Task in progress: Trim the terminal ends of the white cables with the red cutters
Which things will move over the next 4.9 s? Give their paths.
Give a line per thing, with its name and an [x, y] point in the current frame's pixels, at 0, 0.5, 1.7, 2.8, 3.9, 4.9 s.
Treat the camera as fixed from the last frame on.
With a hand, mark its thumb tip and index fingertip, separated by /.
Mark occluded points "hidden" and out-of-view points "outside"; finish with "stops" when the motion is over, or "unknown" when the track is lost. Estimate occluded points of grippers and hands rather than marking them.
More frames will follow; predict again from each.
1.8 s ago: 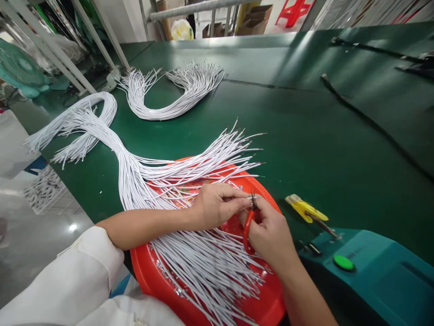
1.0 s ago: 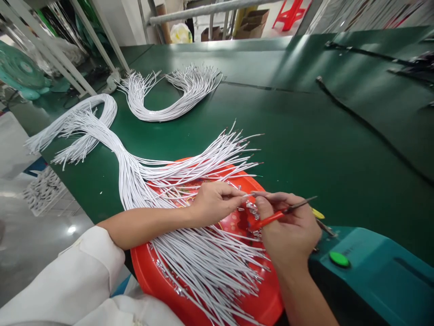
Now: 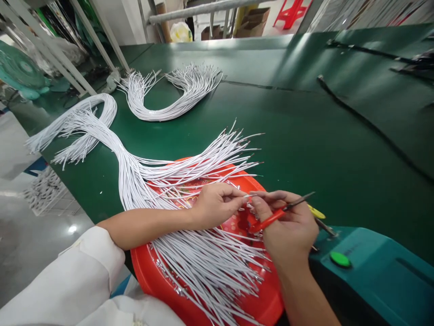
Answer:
red-handled cutters: [278, 214] [270, 214] [268, 213] [314, 213] [324, 215] [282, 215]
white cable: [241, 197] [241, 198] [241, 196] [218, 159] hidden hidden
left hand: [249, 200]/[248, 201] [251, 202]/[251, 202] [245, 197]/[246, 200] [231, 174]/[233, 161] [252, 196]/[254, 198] [244, 204]/[252, 210]
right hand: [253, 197]/[269, 197] [254, 201]/[262, 202] [250, 198]/[259, 196] [285, 195]/[304, 193] [292, 192]/[309, 194] [257, 197]/[268, 199]

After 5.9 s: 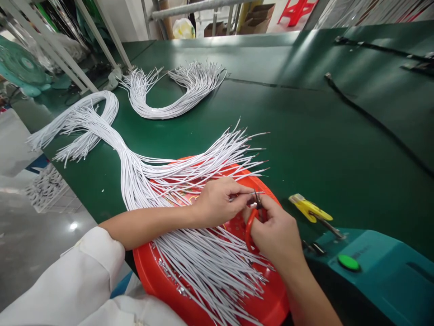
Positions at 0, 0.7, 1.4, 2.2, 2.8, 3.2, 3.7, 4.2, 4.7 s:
red-handled cutters: [254, 216] [253, 216] [262, 216] [276, 214] [276, 218] [282, 212] [270, 212] [297, 209] [306, 210]
white cable: [244, 194] [244, 196] [243, 190] [247, 197] [247, 201] [247, 200] [246, 194] [205, 144] [216, 151]
left hand: [247, 194]/[255, 197] [248, 196]/[254, 198] [247, 193]/[249, 192] [249, 199]/[252, 200] [252, 204]/[251, 212] [248, 200]/[252, 201] [249, 196]/[250, 196] [207, 132]/[206, 128] [227, 162]/[226, 151]
right hand: [243, 206]/[244, 208] [245, 207]/[248, 213] [245, 204]/[250, 203] [258, 200]/[268, 203] [257, 200]/[264, 198] [260, 193]/[268, 194] [257, 197]/[264, 196] [279, 190]/[291, 191] [289, 190]/[302, 192]

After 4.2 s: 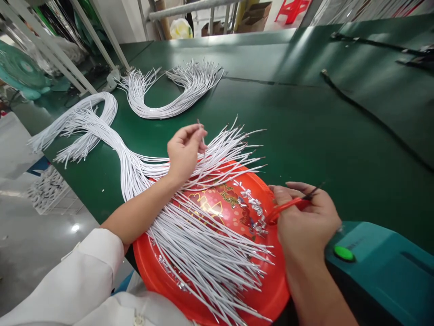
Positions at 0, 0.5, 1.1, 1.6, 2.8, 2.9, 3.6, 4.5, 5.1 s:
red-handled cutters: [293, 203] [301, 204] [308, 204] [315, 206] [277, 212] [279, 209] [282, 207] [249, 216] [249, 215]
white cable: [202, 141] [213, 148] hidden hidden hidden hidden hidden hidden hidden
white cable: hidden hidden [237, 214] [244, 167] [246, 195] [247, 193] [245, 197] [239, 192] [240, 194]
left hand: [204, 130]/[203, 126] [225, 159]/[223, 148] [233, 212]/[238, 214] [237, 169]/[242, 170] [243, 197]/[250, 201] [245, 195]/[252, 196] [248, 199]/[251, 202] [245, 196]/[248, 194] [244, 196]/[248, 195]
right hand: [275, 185]/[287, 186] [285, 185]/[297, 186] [288, 183]/[300, 186] [291, 183]/[295, 184] [257, 196]/[265, 193] [260, 192]/[273, 193] [261, 191]/[272, 193] [239, 203]/[240, 206] [238, 204]/[239, 207]

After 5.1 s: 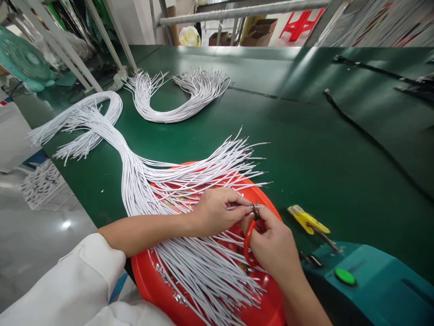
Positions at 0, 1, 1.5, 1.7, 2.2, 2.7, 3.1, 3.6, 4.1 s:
red-handled cutters: [251, 229] [267, 217] [281, 224] [289, 228] [279, 224] [290, 228] [272, 219] [312, 227] [329, 230]
white cable: [243, 206] [240, 212] [255, 218] [252, 212] [248, 205] [244, 203] [241, 193] [197, 142] hidden
left hand: [248, 209]/[252, 208] [236, 213]/[240, 216] [251, 217]/[259, 222] [252, 211]/[256, 214] [248, 207]/[251, 209] [243, 210]/[243, 213] [245, 196]/[247, 195] [205, 137]/[201, 128] [261, 244]/[252, 235]
right hand: [241, 216]/[241, 219] [255, 223]/[248, 214] unknown

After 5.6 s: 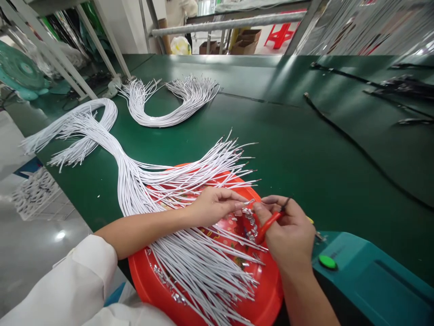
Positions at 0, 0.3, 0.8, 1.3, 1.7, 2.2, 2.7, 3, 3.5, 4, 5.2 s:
red-handled cutters: [273, 219] [248, 223] [245, 223] [260, 219] [268, 220] [264, 219] [265, 222] [278, 217] [261, 215] [258, 212] [273, 219]
left hand: [245, 205]/[250, 205] [248, 200]/[247, 200] [245, 206]/[247, 207] [242, 199]/[244, 199] [239, 203]/[242, 202] [240, 206]/[245, 207] [247, 212]/[246, 219] [242, 206]/[243, 208] [239, 205]/[241, 207] [243, 205]/[240, 211] [248, 208]/[243, 213]
right hand: [252, 203]/[260, 204] [234, 213]/[236, 212] [234, 213]/[235, 216] [242, 206]/[248, 206] [247, 204]/[257, 205] [250, 207]/[254, 207] [250, 207]/[252, 204] [256, 198]/[263, 198] [244, 205]/[256, 202] [246, 203]/[255, 200] [251, 203]/[265, 204]

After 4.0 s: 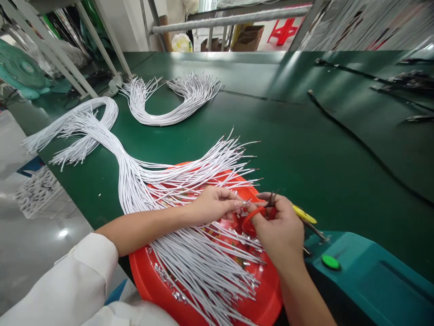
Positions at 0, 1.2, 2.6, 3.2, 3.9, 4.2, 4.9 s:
red-handled cutters: [259, 211] [274, 218] [313, 218] [304, 216] [308, 216] [296, 217] [291, 215]
white cable: [240, 202] [244, 204] [211, 151] hidden hidden hidden hidden
white cable: hidden hidden hidden [240, 246] [232, 176] [241, 186] [251, 206]
left hand: [245, 204]/[241, 210] [249, 207]/[244, 212] [208, 157]/[212, 153] [242, 263]/[234, 255] [235, 181]/[238, 178] [241, 186]/[243, 190] [255, 207]/[257, 211]
right hand: [247, 202]/[256, 199] [253, 202]/[266, 203] [286, 199]/[308, 203] [281, 197]/[298, 202] [282, 197]/[300, 202] [269, 198]/[283, 201] [265, 199]/[280, 201]

